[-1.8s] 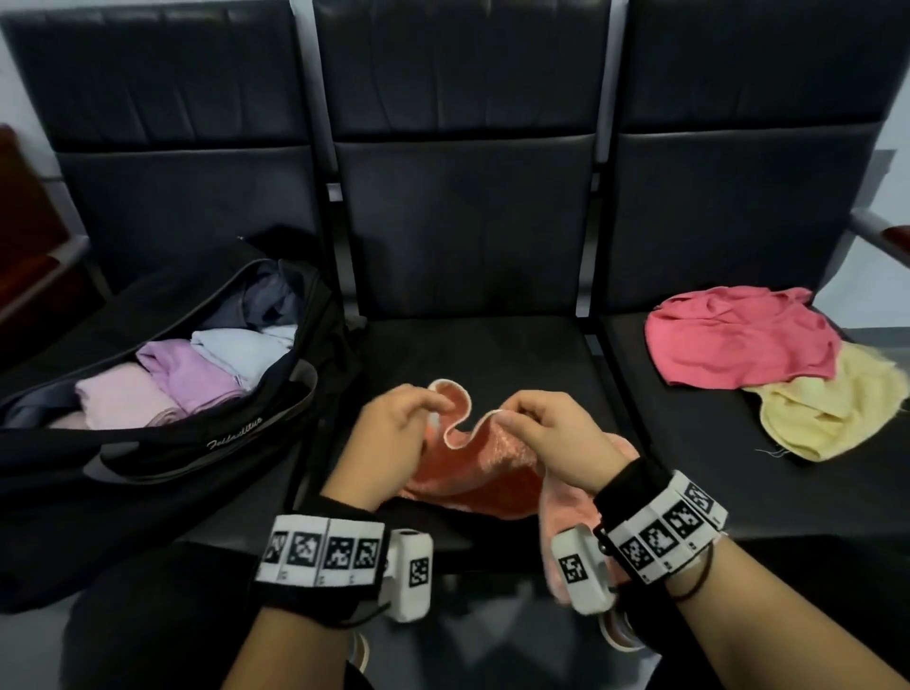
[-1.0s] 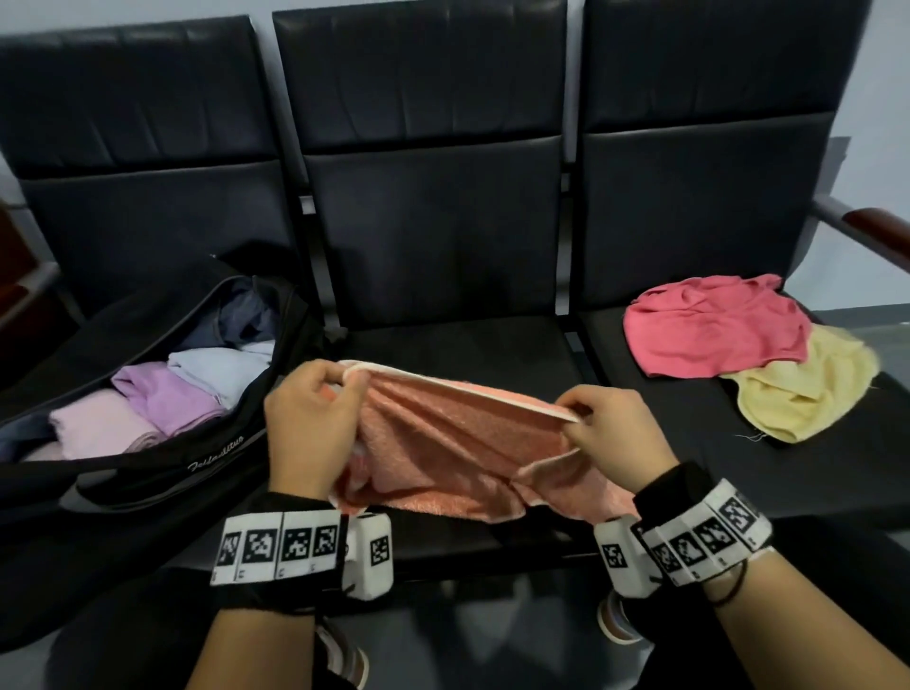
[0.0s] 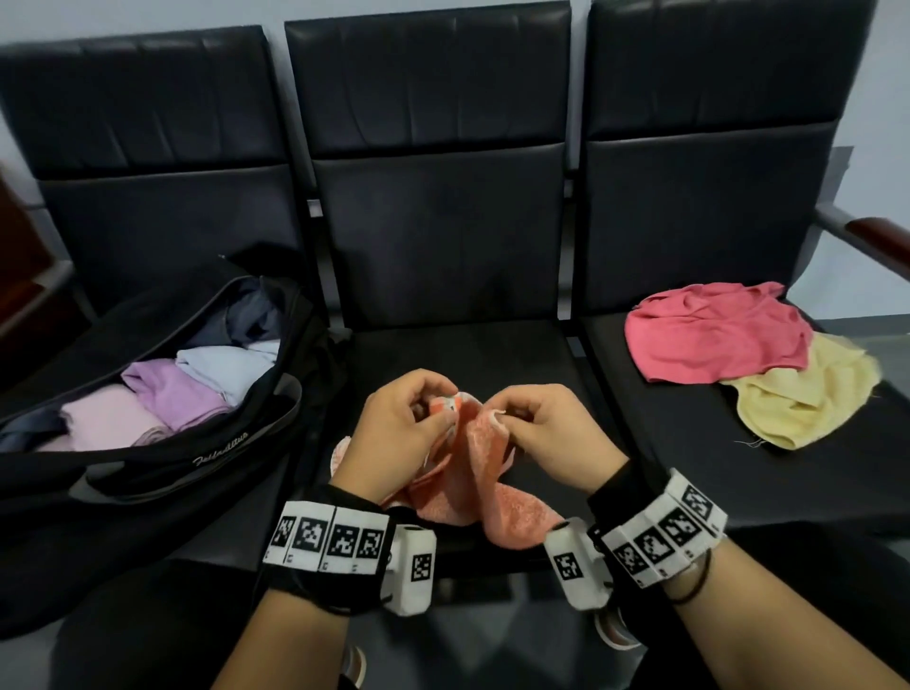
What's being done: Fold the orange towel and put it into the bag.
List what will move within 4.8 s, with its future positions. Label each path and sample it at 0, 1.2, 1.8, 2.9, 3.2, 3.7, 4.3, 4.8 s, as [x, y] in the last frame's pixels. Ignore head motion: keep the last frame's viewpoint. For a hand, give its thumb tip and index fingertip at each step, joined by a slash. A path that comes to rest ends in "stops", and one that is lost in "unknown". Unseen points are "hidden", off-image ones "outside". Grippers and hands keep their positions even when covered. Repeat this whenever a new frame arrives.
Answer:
orange towel: [469, 477] [447, 485] [392, 419] [443, 408] [446, 413] [445, 363] [461, 492] [462, 473]
left hand: [452, 412]/[458, 397] [412, 404]/[425, 392] [279, 324]/[289, 306] [183, 272]/[198, 251] [298, 297]/[305, 286] [296, 378]/[312, 371] [329, 475]/[345, 470] [356, 433]/[350, 413]
right hand: [489, 417]/[479, 423] [474, 467]/[495, 463] [541, 387]/[539, 382] [646, 232]/[648, 217] [578, 261]/[578, 260] [592, 363]/[592, 359] [565, 436]/[571, 439] [555, 408]/[560, 399]

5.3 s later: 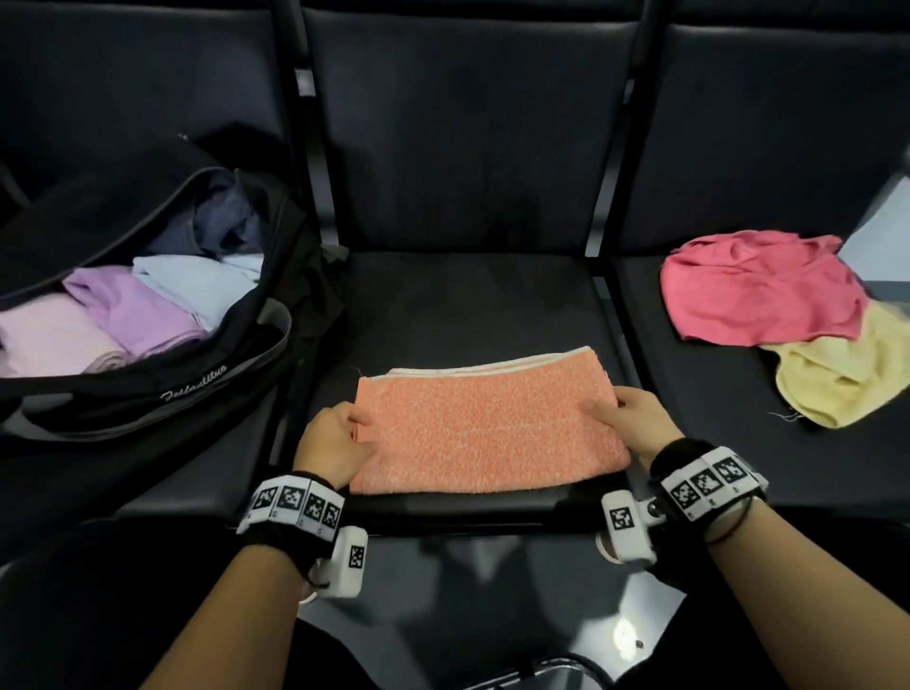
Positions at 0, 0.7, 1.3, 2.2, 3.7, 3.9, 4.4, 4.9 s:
orange towel: [483, 427] [428, 440] [423, 429] [424, 419] [455, 439] [453, 439] [455, 460] [444, 476]
left hand: [376, 447]/[372, 425] [382, 407]/[393, 416] [378, 435]/[392, 393] [425, 492]/[425, 446] [409, 425]/[394, 443] [404, 429]/[389, 446] [405, 441]/[392, 434] [465, 468]/[460, 434]
right hand: [583, 404]/[589, 413] [441, 400]/[431, 377] [457, 448]/[440, 425] [476, 461]/[453, 449] [496, 420]/[506, 391] [493, 419]/[496, 399] [498, 433]/[506, 430] [446, 423]/[441, 395]

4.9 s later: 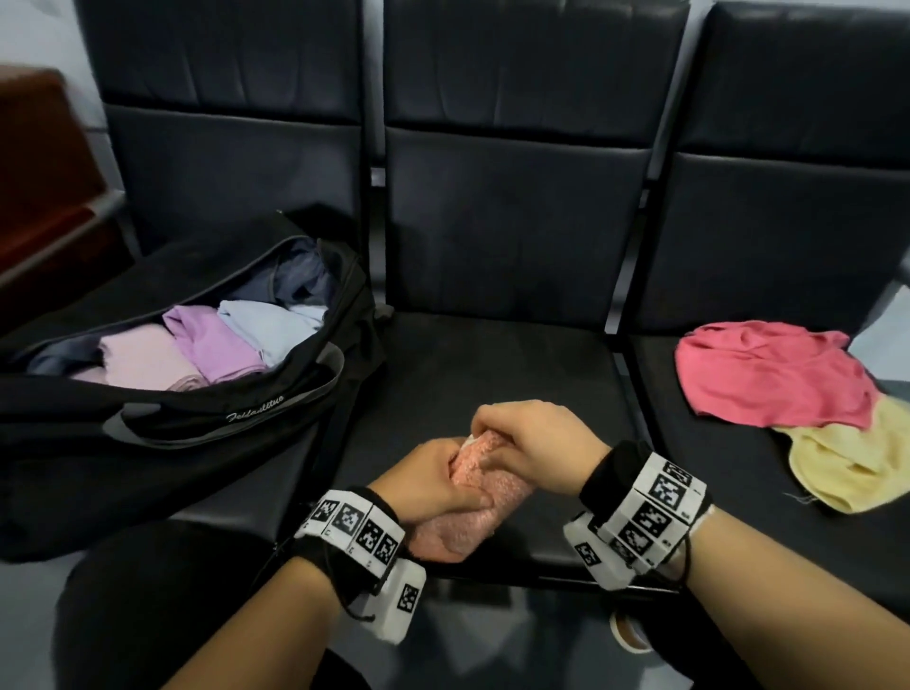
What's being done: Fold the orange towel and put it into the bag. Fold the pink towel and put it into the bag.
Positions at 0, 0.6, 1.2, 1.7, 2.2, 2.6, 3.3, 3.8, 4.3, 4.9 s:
orange towel: [476, 495] [280, 360] [108, 282] [93, 366] [87, 371] [69, 395] [68, 395] [97, 375] stops
bright pink towel: [773, 376] [773, 376] [773, 376] [773, 376] [773, 376] [773, 376] [773, 376] [773, 376] [773, 376] [851, 349]
left hand: [490, 503]/[486, 473] [297, 350]/[291, 333] [8, 346]/[18, 377] [22, 414]/[26, 393] [4, 416]/[14, 396] outside outside [354, 329]/[369, 315] [665, 383]/[671, 377] [714, 399]/[715, 362]
right hand: [478, 457]/[475, 433] [297, 365]/[307, 315] [137, 290]/[147, 260] [107, 368]/[117, 347] [106, 380]/[99, 325] [83, 399]/[86, 376] [77, 402]/[61, 374] [479, 332]/[479, 310] [740, 427]/[726, 395] [748, 359]/[757, 367]

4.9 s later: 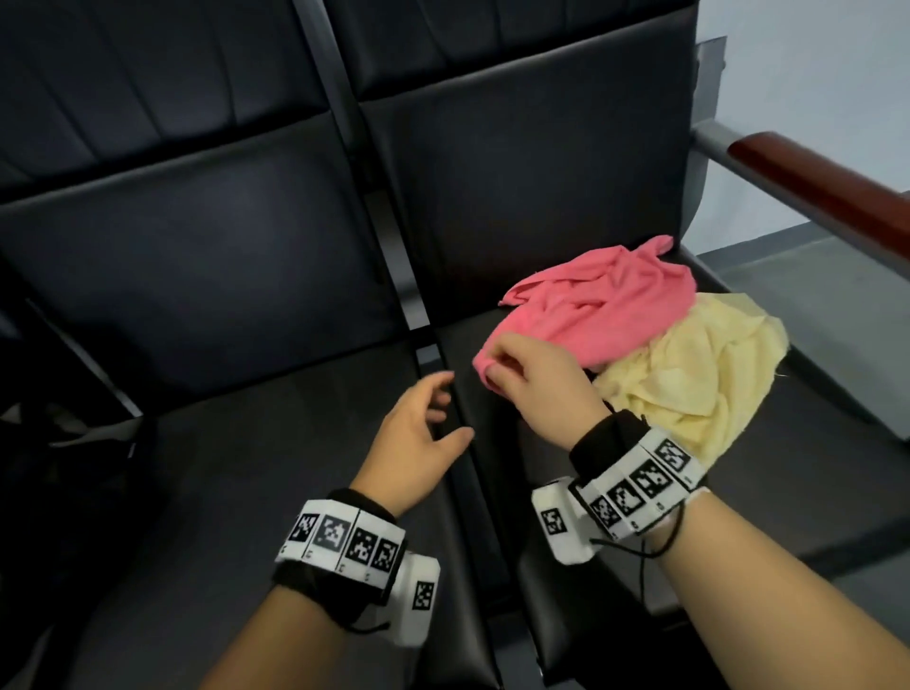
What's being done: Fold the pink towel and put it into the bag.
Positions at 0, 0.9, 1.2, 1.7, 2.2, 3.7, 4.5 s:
bright pink towel: [594, 309] [219, 649] outside outside outside outside outside
left hand: [467, 431]/[459, 379] outside outside outside outside outside outside/[34, 684]
right hand: [485, 367]/[493, 377] [38, 662]/[23, 672] outside outside [230, 650]/[214, 638] [340, 607]/[318, 591] outside

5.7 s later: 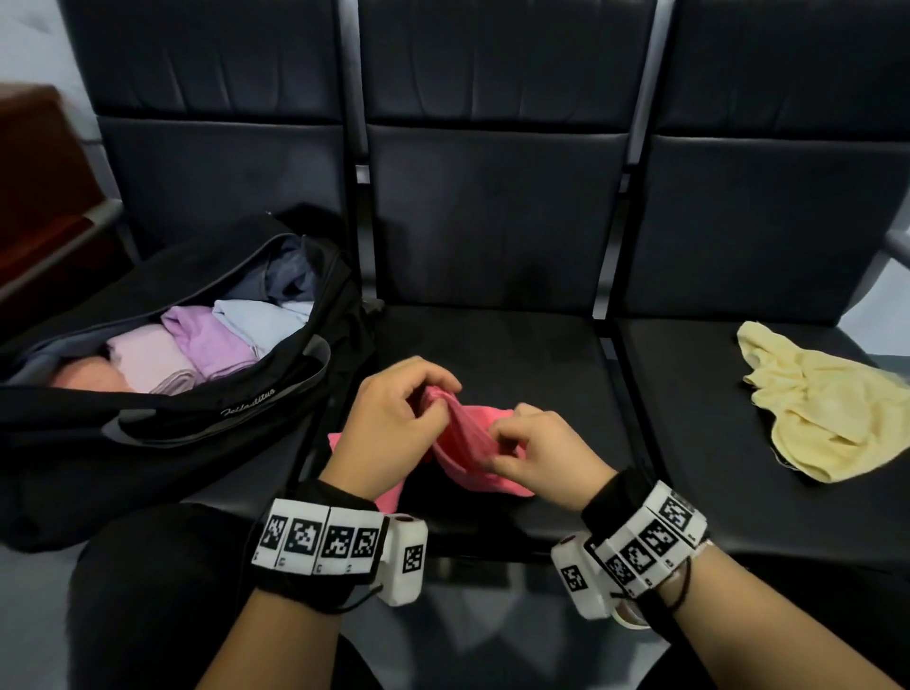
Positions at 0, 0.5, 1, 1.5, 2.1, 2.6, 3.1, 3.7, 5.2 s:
bright pink towel: [462, 448] [414, 436] [428, 382] [467, 339] [488, 301] [473, 415] [474, 448] [472, 431] [452, 459]
left hand: [437, 402]/[459, 391] [338, 334]/[361, 311] [273, 279]/[287, 253] [227, 255]/[249, 230] [295, 229]/[310, 208] [334, 414]/[347, 415] [352, 413]/[364, 407] [365, 396]/[358, 376] [420, 463]/[418, 442]
right hand: [485, 467]/[503, 463] [537, 484]/[553, 481] [604, 336]/[599, 335] [688, 255]/[685, 229] [670, 212]/[669, 201] [616, 429]/[617, 432] [599, 412]/[595, 412] [575, 395]/[587, 380] [487, 464]/[480, 437]

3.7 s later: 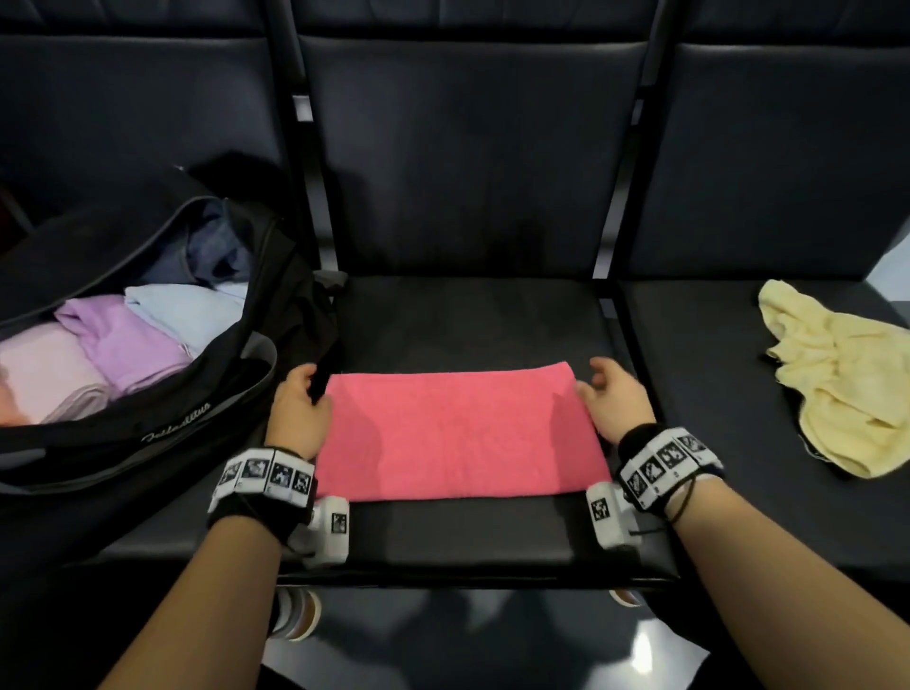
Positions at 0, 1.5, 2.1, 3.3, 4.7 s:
bright pink towel: [458, 434] [434, 480] [419, 478] [425, 459] [461, 492]
left hand: [326, 400]/[317, 374] [396, 483]/[393, 457] [344, 498]/[363, 465] [372, 508]/[391, 490] [393, 477]/[383, 465]
right hand: [577, 385]/[590, 365] [476, 489]/[466, 453] [471, 557]/[436, 523] [494, 500]/[476, 476] [506, 478]/[514, 470]

